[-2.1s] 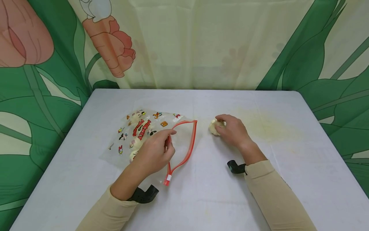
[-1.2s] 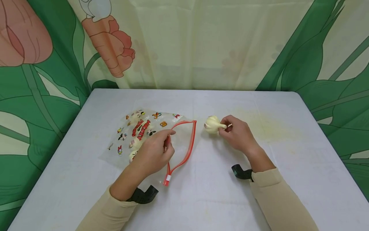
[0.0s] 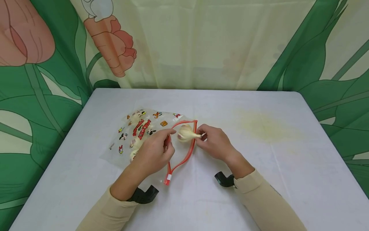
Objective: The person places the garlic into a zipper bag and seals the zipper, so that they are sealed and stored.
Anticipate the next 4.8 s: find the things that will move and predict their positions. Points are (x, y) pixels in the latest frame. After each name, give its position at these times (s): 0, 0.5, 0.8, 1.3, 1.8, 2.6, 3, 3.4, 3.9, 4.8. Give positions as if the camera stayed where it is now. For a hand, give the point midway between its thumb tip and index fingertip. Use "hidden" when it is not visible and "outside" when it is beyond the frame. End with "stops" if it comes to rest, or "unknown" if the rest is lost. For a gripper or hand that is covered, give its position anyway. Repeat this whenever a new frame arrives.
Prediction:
white garlic bulb: (185, 133) (178, 135) (175, 137) (173, 137) hidden hidden hidden hidden hidden hidden
right hand: (199, 139) (191, 138) (187, 138) (182, 138) (176, 140) (184, 138) (188, 143) (187, 154) (176, 172) (171, 168)

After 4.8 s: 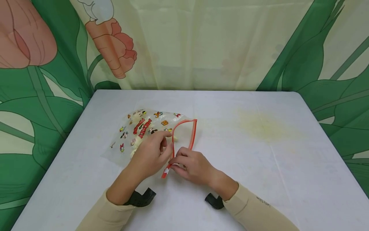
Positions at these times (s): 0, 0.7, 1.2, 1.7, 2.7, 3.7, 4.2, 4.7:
clear cartoon-printed bag with red zipper: (149, 134) (150, 135) (150, 135) (152, 135) (157, 130) stops
left hand: (172, 142) (167, 171) (162, 170) (156, 168) (156, 157) (150, 156) (148, 154) (146, 150)
right hand: (172, 167) (174, 163) (175, 160) (180, 156) (164, 156) (171, 154) (177, 154) (179, 154)

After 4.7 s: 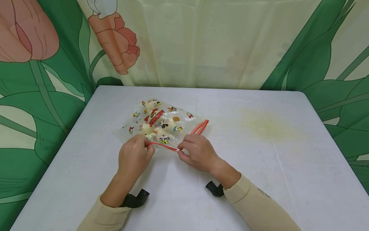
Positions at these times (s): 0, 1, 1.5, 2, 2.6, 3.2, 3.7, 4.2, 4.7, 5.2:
left hand: (148, 147) (149, 143) (162, 150) (164, 151) (166, 152) (166, 151) (161, 148) (156, 147) (150, 144) (146, 141)
right hand: (180, 151) (185, 148) (185, 149) (183, 148) (182, 149) (178, 151) (184, 148) (190, 146) (196, 147) (201, 146)

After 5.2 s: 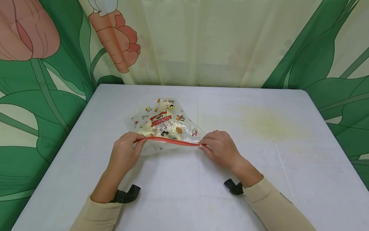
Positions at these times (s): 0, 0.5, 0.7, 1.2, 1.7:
left hand: (147, 140) (142, 138) (142, 136) (141, 129) (144, 134)

